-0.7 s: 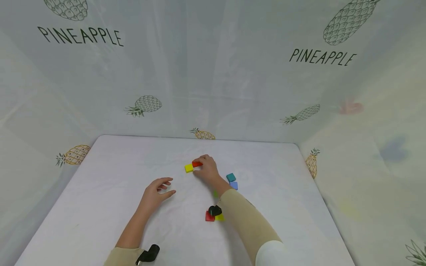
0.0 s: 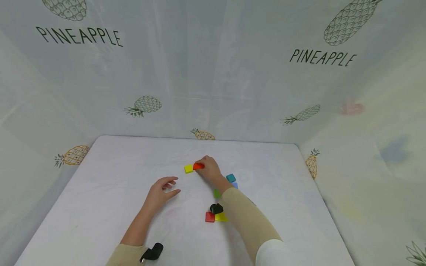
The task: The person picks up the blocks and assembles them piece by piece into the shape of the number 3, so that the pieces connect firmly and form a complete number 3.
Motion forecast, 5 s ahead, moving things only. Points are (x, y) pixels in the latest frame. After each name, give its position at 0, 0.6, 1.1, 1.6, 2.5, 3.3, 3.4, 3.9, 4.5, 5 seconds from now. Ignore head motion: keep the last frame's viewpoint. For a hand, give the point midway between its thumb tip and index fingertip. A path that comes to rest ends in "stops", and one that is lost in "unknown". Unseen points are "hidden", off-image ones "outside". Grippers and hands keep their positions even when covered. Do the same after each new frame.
red-orange rectangular block: (199, 166) (209, 167) (218, 168) (220, 171) stops
left hand: (178, 187) (195, 184) (207, 182) (209, 182) (207, 184) (200, 177) (198, 176) (189, 171) (186, 172) (190, 171)
right hand: (196, 168) (205, 169) (214, 171) (217, 173) (218, 174) (227, 173) stops

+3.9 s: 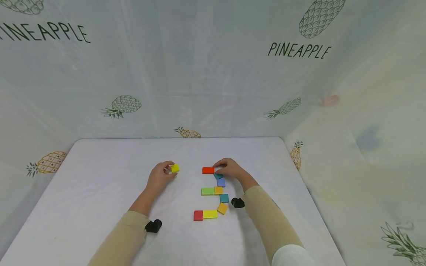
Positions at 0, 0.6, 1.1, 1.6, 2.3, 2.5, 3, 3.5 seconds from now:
yellow square block: (175, 168) (175, 168) (179, 168) (189, 169) (198, 169) stops
left hand: (174, 171) (171, 172) (175, 171) (187, 171) (195, 171) stops

